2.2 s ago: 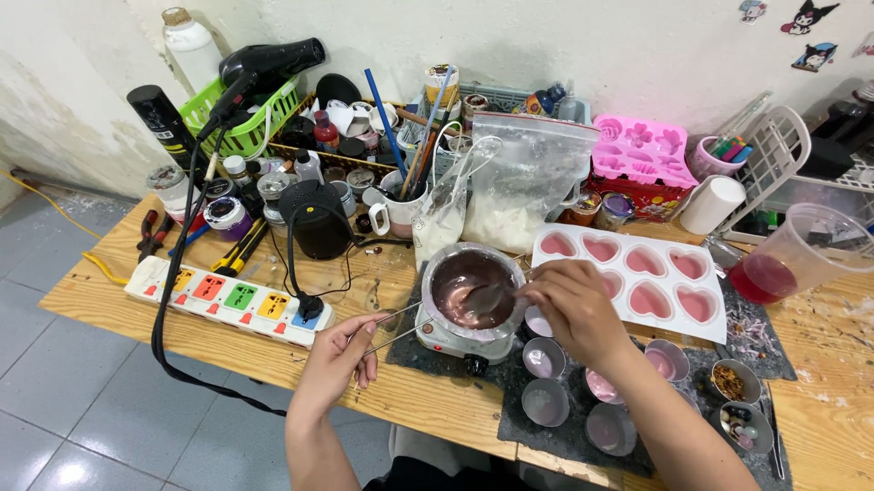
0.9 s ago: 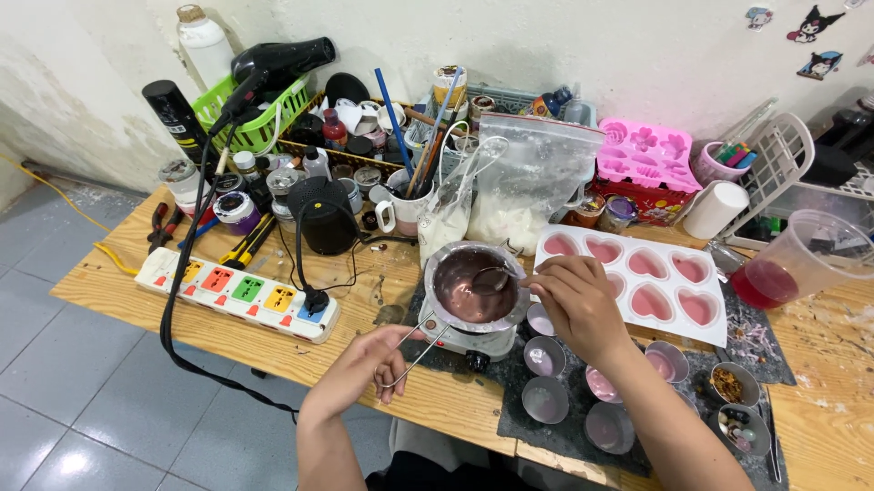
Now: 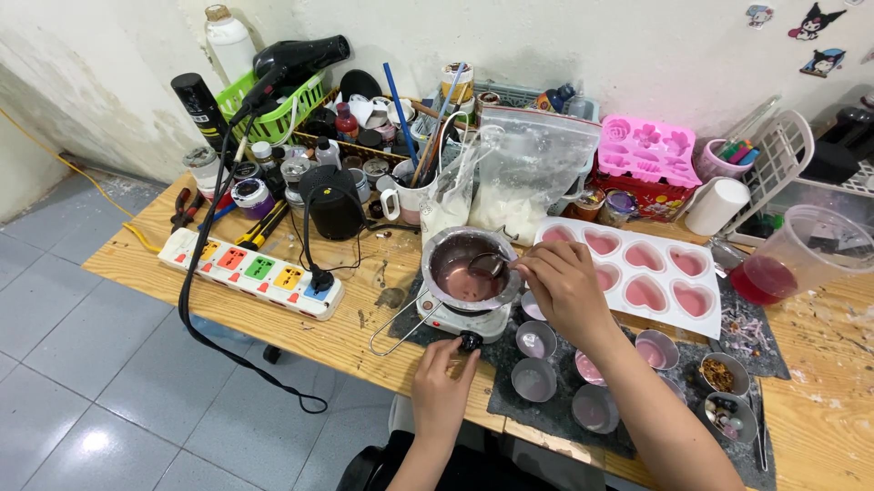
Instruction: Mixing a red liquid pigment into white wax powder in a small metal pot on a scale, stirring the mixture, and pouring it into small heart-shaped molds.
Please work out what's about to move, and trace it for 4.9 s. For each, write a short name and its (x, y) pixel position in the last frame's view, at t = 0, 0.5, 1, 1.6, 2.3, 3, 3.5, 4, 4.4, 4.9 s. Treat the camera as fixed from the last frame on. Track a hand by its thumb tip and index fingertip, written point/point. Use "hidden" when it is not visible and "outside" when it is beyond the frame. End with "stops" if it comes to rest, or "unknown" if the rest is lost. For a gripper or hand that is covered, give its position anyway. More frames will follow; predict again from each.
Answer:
small steel melting pot with wire handle: (471, 269) (471, 269) (471, 269) (471, 269) (471, 269) (474, 273) (485, 276) (484, 272) (490, 269) (490, 261)
metal spoon: (505, 263) (508, 264) (509, 264) (512, 265) (510, 265) (513, 265) (524, 265) (515, 273) (544, 266) (589, 272)
left hand: (476, 357)/(459, 342) (481, 356)/(460, 353) (475, 347)/(459, 361) (482, 350)/(460, 359) (471, 365)/(454, 372) (439, 332)/(444, 353) (482, 356)/(491, 367) (478, 333)/(505, 347) (481, 327)/(506, 350) (481, 323)/(502, 344)
right hand: (520, 273)/(516, 265) (523, 272)/(519, 265) (523, 272)/(518, 264) (524, 274)/(520, 266) (526, 267)/(524, 263) (534, 265)/(529, 261) (543, 256)/(540, 257) (556, 241)/(539, 253) (589, 234)/(574, 247) (642, 242)/(623, 252)

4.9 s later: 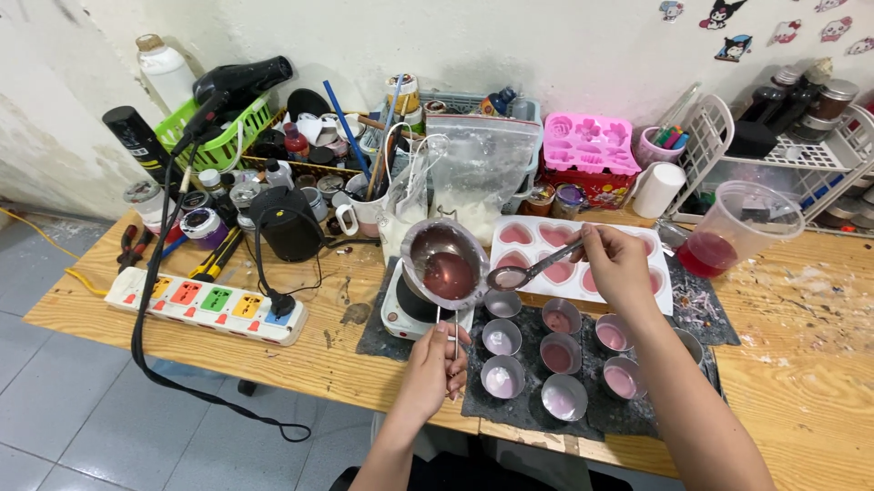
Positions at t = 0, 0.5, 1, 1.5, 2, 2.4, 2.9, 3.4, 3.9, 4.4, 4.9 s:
small steel melting pot with wire handle: (445, 263) (439, 263) (443, 272) (460, 278) (459, 287) (437, 278) (432, 281) (449, 297) (468, 309) (460, 303) (451, 294)
metal spoon: (541, 263) (542, 280) (551, 260) (497, 278) (521, 287) (544, 302) (536, 316) (554, 295) (504, 313) (538, 319) (544, 344)
left hand: (443, 326)/(466, 343) (432, 325)/(457, 345) (436, 336)/(462, 358) (452, 344)/(477, 370) (453, 355)/(474, 381) (432, 348)/(453, 370) (425, 348)/(449, 371) (439, 366)/(462, 389) (455, 374)/(473, 410) (450, 372)/(467, 403) (438, 365)/(460, 392)
right hand: (586, 228)/(571, 240) (561, 268)/(557, 270) (599, 247)/(588, 258) (523, 266)/(520, 266) (562, 251)/(549, 265) (589, 267)/(575, 277) (560, 321)/(556, 315) (615, 276)/(599, 283) (541, 287)/(532, 294) (583, 286)/(568, 299) (575, 339)/(570, 337)

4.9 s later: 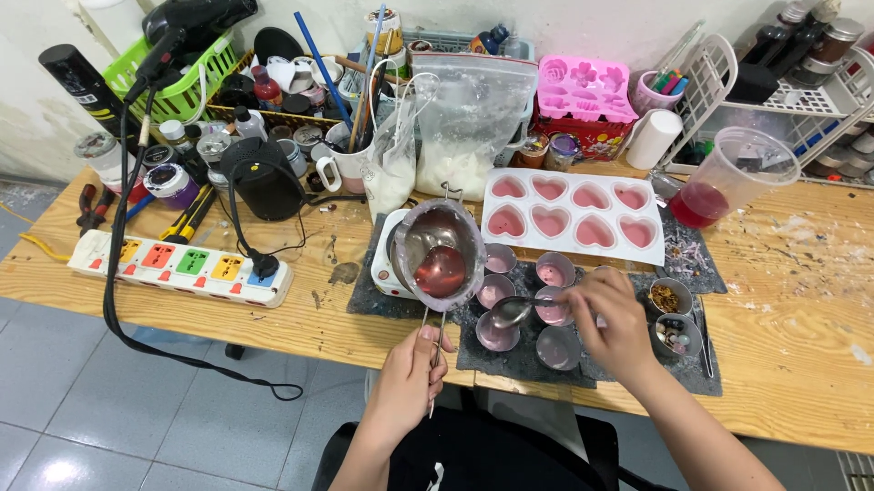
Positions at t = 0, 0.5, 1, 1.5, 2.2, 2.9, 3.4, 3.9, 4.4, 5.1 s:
small steel melting pot with wire handle: (440, 254) (438, 250) (438, 233) (404, 221) (408, 225) (408, 227) (411, 228) (413, 231) (417, 231) (457, 230)
metal spoon: (537, 303) (549, 289) (478, 238) (441, 224) (441, 224) (441, 224) (441, 224) (441, 224) (441, 224) (491, 225)
left hand: (427, 328)/(450, 354) (423, 323)/(447, 347) (418, 298)/(445, 326) (389, 290)/(417, 313) (395, 294)/(424, 317) (397, 295)/(426, 318) (398, 296)/(426, 319) (399, 298)/(428, 321) (400, 298)/(429, 321) (447, 301)/(470, 323)
right hand: (568, 297)/(563, 295) (607, 268)/(589, 274) (508, 230)/(499, 216) (516, 310)/(524, 279) (495, 349)/(513, 305) (512, 283)/(521, 281) (517, 286)/(528, 286) (515, 255)/(525, 257) (523, 241)/(535, 245) (537, 205)/(526, 206)

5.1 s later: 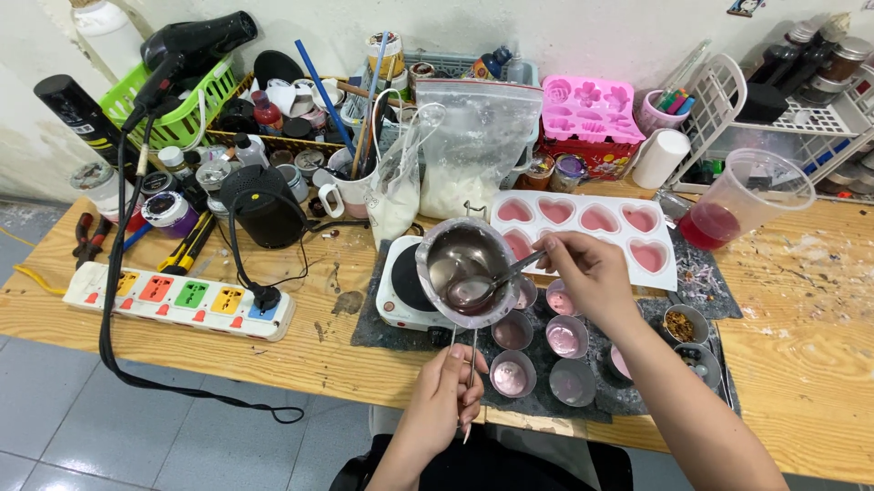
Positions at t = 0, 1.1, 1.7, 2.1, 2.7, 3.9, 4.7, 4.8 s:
small steel melting pot with wire handle: (467, 271) (436, 254) (436, 259) (439, 265) (459, 285) (436, 280) (468, 321) (478, 327)
metal spoon: (505, 276) (568, 262) (566, 268) (561, 286) (553, 290) (564, 315) (582, 325) (572, 338)
left hand: (458, 348)/(482, 370) (437, 327)/(461, 349) (435, 333)/(460, 356) (435, 341)/(460, 363) (450, 364)/(471, 389) (431, 360)/(454, 384) (445, 401)/(457, 435) (449, 406)/(458, 441)
right hand: (550, 245)/(538, 245) (610, 239)/(601, 240) (614, 243)/(605, 242) (605, 265)/(596, 261) (607, 273)/(603, 273) (602, 298)/(594, 293) (656, 308)/(647, 302) (629, 316)/(619, 314)

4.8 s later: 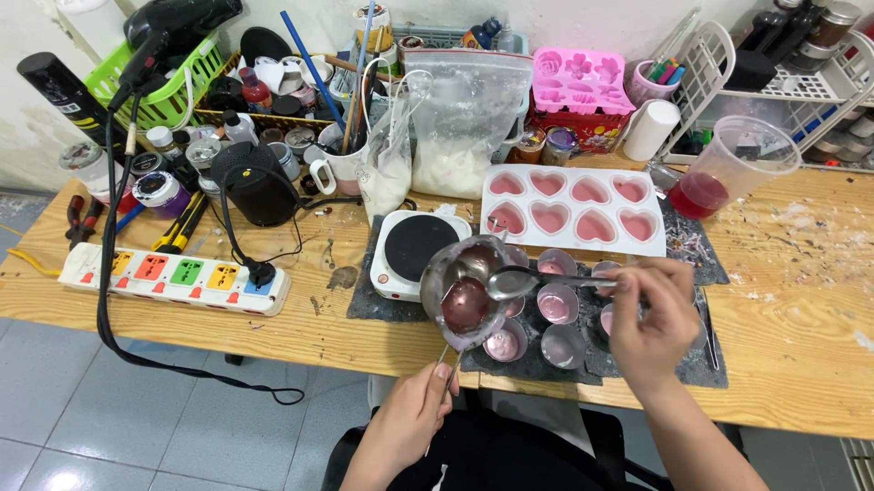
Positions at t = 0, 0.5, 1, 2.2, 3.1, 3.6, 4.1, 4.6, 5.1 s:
small steel melting pot with wire handle: (471, 289) (485, 301) (483, 302) (552, 307) (593, 331) (597, 334) (594, 333) (563, 310) (498, 259)
metal spoon: (557, 280) (547, 296) (550, 299) (632, 315) (692, 362) (689, 367) (685, 366) (646, 334) (593, 267)
left hand: (444, 364)/(453, 398) (460, 385)/(451, 405) (458, 381)/(456, 411) (524, 387)/(507, 399) (545, 404)/(520, 408) (546, 406)/(519, 410) (541, 408)/(516, 412) (526, 389)/(507, 397) (467, 335)/(484, 368)
right hand: (616, 269)/(606, 268) (589, 298)/(586, 294) (599, 294)/(593, 293) (699, 324)/(689, 321) (726, 371)/(716, 368) (721, 381)/(712, 376) (712, 376)/(701, 374) (707, 355)/(698, 348) (672, 275)/(656, 266)

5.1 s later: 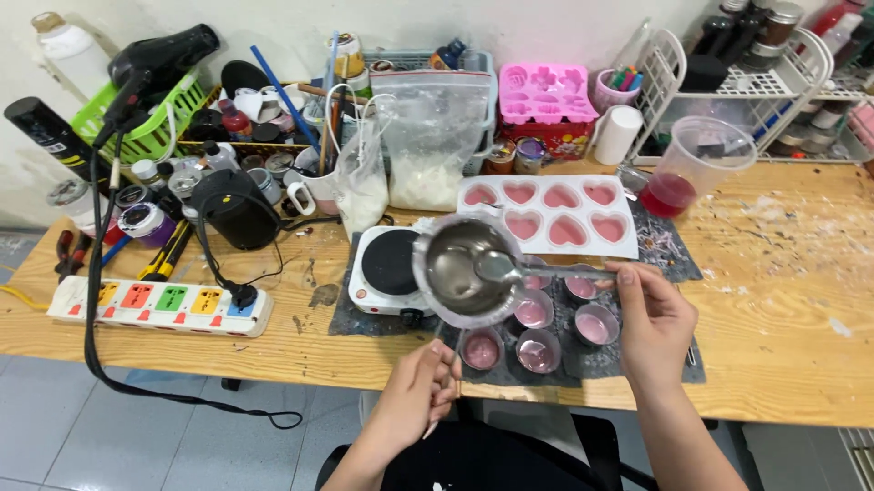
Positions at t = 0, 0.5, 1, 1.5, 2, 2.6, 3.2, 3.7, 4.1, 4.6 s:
small steel melting pot with wire handle: (468, 269) (392, 250) (393, 244) stops
metal spoon: (552, 270) (543, 243) (611, 267) (628, 281) (631, 283) (543, 238) (512, 317) (504, 329) (521, 328) (583, 325)
left hand: (436, 344)/(455, 375) (366, 310)/(390, 334) (342, 299)/(405, 308) (368, 332)/(403, 314) (437, 392)/(434, 346) (424, 368)/(419, 329) (466, 362)/(447, 330) (476, 363)/(460, 329) (483, 361)/(466, 326) (484, 364)/(465, 325)
right hand: (624, 273)/(609, 266) (614, 252)/(604, 245) (690, 295)/(679, 289) (706, 310)/(695, 304) (705, 311)/(693, 306) (604, 268)/(600, 259) (546, 330)/(544, 322) (529, 337)/(528, 327) (570, 318)/(564, 312) (631, 333)/(628, 329)

